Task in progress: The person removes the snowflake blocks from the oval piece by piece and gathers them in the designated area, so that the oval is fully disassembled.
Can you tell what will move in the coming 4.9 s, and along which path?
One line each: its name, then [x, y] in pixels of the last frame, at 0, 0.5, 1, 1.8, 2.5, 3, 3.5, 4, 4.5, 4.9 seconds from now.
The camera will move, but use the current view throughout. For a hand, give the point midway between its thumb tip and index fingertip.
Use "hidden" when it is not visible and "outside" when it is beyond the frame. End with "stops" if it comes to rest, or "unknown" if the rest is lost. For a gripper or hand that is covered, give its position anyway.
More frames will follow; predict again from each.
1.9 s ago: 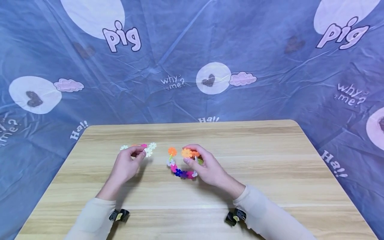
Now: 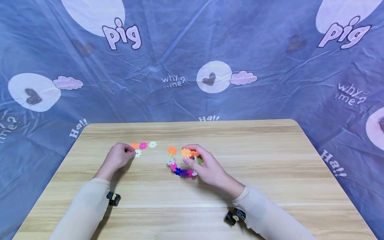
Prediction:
left hand: [136, 154] [137, 151] [151, 150] [170, 155] [181, 157] [182, 157] [179, 157] [179, 154] [185, 154] [185, 154]

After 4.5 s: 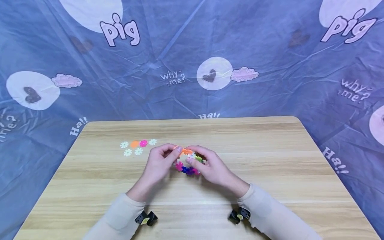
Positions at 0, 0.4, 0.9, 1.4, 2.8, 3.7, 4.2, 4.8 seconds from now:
orange snowflake block: [179, 150] [180, 150] [179, 151] [165, 147] [150, 150] stops
left hand: [185, 153] [185, 152] [181, 152] [166, 148] [150, 151] [149, 150] [155, 147] [174, 151]

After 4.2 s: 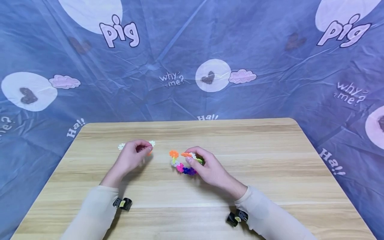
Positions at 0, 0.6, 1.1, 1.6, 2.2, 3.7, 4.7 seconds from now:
orange snowflake block: [187, 155] [186, 154] [184, 155] [181, 153] [177, 151] [170, 148] [161, 141]
white snowflake block: [193, 156] [192, 155] [191, 156] [187, 156] [184, 154] stops
yellow snowflake block: [199, 161] [198, 160] [197, 161] [194, 159] [192, 156] stops
left hand: [153, 149] [173, 152] [183, 156] [182, 155] [183, 154] [174, 149] [161, 141]

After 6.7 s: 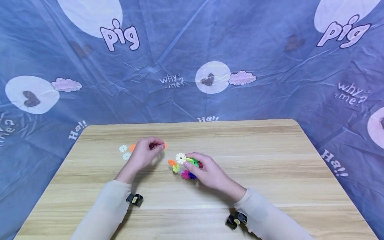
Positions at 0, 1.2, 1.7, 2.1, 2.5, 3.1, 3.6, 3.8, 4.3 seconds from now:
white snowflake block: [181, 158] [180, 159] [178, 158] [176, 158] [177, 158] [176, 158] [175, 158] [173, 156] [166, 151]
left hand: [166, 147] [180, 160] [179, 160] [182, 160] [181, 161] [180, 162] [179, 161] [176, 158] [167, 152]

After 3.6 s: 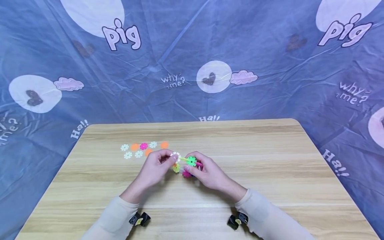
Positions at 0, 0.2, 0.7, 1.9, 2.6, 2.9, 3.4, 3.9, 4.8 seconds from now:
white snowflake block: [176, 157] [174, 155] [167, 150] [159, 152] stops
left hand: [180, 160] [177, 157] [169, 151] [161, 152] [160, 151] [164, 150] [176, 157] [182, 162] [184, 159]

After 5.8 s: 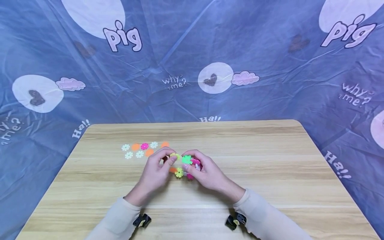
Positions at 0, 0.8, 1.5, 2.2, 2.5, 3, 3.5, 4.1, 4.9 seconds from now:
yellow snowflake block: [175, 157] [157, 154] [144, 159] [141, 161] stops
left hand: [180, 158] [157, 153] [144, 158] [140, 162] [145, 158] [165, 161] [181, 163] stops

